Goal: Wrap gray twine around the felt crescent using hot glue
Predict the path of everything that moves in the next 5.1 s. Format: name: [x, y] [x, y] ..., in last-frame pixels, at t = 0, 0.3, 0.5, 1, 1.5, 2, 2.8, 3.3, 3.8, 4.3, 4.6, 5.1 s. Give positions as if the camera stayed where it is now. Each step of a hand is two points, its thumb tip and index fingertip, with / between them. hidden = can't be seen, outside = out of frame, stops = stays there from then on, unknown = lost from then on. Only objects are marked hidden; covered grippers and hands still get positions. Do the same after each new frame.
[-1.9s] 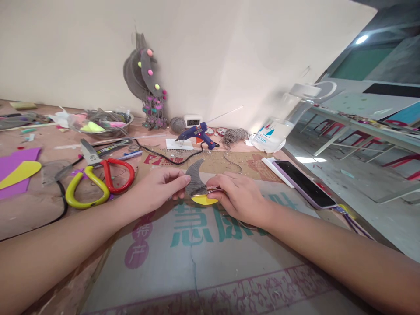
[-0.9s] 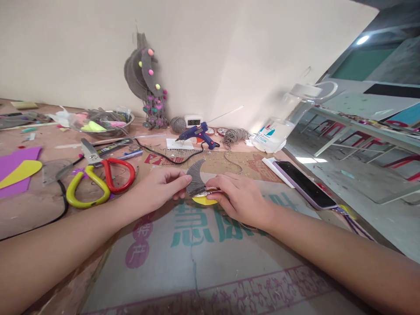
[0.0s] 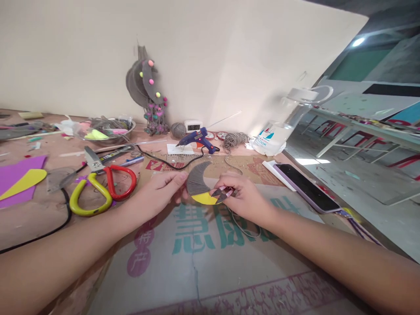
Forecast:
yellow felt crescent wrapped in gray twine: [196, 185] [198, 183] [198, 183] [197, 185] [198, 186] [196, 191] stops
small metal thread snips: [225, 193] [225, 192] [225, 191] [222, 195] [223, 195] [218, 194] [204, 198] stops
left hand: [189, 176]/[188, 196] [195, 185]/[189, 201] [191, 177]/[190, 197] [192, 180]/[187, 196] [193, 183]/[188, 200] stops
right hand: [217, 193]/[216, 197] [219, 191]/[219, 196] [217, 191]/[218, 196] [220, 194]/[213, 197] [223, 194]/[216, 199] [216, 193]/[213, 190] [211, 199]/[204, 192] stops

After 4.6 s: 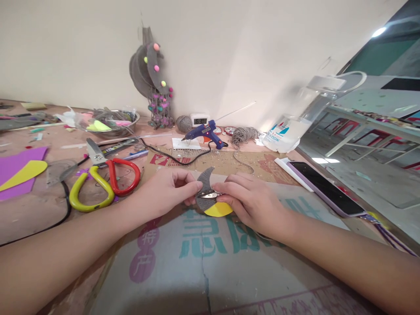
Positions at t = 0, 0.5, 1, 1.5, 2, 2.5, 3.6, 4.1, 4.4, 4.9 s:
yellow felt crescent wrapped in gray twine: [205, 191] [205, 189] [204, 190] [205, 190] [205, 187] [205, 189] [207, 189] [209, 181] [209, 180] [206, 188]
small metal thread snips: [213, 195] [213, 196] [211, 196] [213, 194] [214, 193] [213, 194] [233, 187] [236, 190] [236, 189] [231, 195]
left hand: [202, 184]/[195, 199] [203, 182]/[194, 199] [202, 183]/[192, 200] [203, 183]/[191, 198] [203, 181]/[191, 198] [203, 181]/[193, 197] [203, 177]/[192, 192] [205, 181]/[200, 196] [200, 173]/[199, 193] [202, 180]/[194, 195]
right hand: [221, 196]/[213, 189] [223, 198]/[213, 189] [220, 198]/[212, 189] [221, 197]/[213, 189] [224, 195]/[215, 188] [223, 196]/[214, 191] [229, 192]/[225, 175] [234, 190]/[232, 195] [231, 189]/[232, 194] [232, 190]/[228, 195]

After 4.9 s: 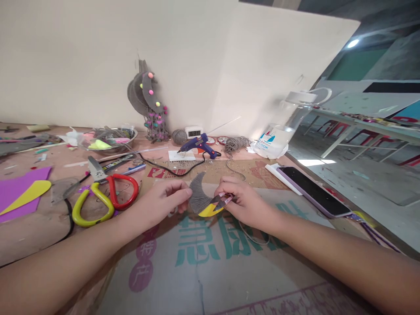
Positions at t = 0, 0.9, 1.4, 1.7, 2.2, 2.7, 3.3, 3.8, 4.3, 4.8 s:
small metal thread snips: [222, 203] [208, 204] [207, 206] [207, 206] [208, 204] [204, 209] [210, 202] [208, 205] [206, 208] [226, 194]
right hand: [223, 198]/[219, 203] [213, 206]/[206, 197] [213, 207]/[207, 200] [213, 206]/[209, 202] [214, 205]/[209, 199] [213, 211]/[208, 205] [217, 207]/[212, 198] [215, 207]/[210, 201] [214, 209]/[208, 204] [215, 202]/[214, 192]

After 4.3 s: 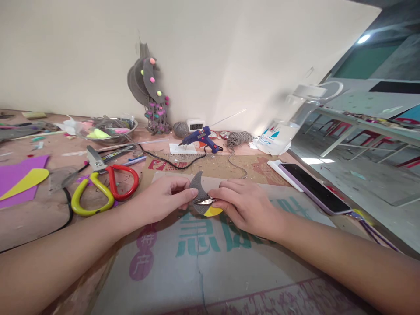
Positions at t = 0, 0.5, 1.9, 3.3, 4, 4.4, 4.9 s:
small metal thread snips: [208, 201] [228, 188] [221, 201] [215, 196] [212, 200] [215, 195] [212, 199]
right hand: [216, 202]/[210, 198] [218, 195]/[217, 186] [221, 210]/[214, 188] [220, 198]/[218, 193] [220, 202]/[218, 196] [221, 197]/[219, 191] [218, 200]/[217, 194]

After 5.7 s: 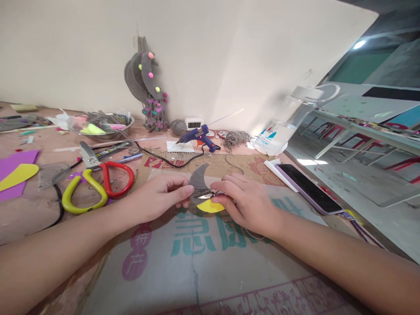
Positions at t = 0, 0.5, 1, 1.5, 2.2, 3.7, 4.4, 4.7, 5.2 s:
small metal thread snips: [209, 195] [208, 195] [229, 187] [226, 190] [222, 198] [212, 190] stops
left hand: [195, 188]/[189, 204] [196, 189]/[189, 205] [193, 178]/[188, 195] [195, 186]/[190, 205] [198, 189]/[191, 201] [193, 189]/[185, 202] [194, 191]/[190, 202] [194, 188]/[185, 201] [194, 189]/[186, 202]
right hand: [216, 196]/[213, 191] [215, 197]/[213, 193] [217, 189]/[224, 192] [220, 193]/[218, 195] [223, 199]/[217, 203] [218, 194]/[213, 185] stops

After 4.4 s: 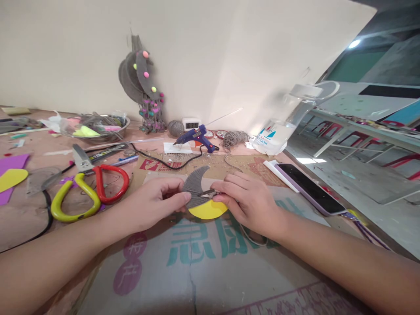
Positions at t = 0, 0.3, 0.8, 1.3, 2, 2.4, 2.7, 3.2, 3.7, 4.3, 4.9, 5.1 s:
small metal thread snips: [211, 194] [210, 195] [209, 196] [209, 196] [207, 196] [206, 196] [220, 193] [216, 208] [218, 203] [209, 194] stops
right hand: [218, 197]/[212, 190] [216, 201]/[212, 191] [216, 200]/[211, 191] [216, 199]/[209, 191] [214, 201]/[209, 191] [215, 199]/[209, 193] [212, 204]/[214, 192] [219, 207]/[215, 210] [215, 207]/[215, 204] [218, 198]/[209, 188] stops

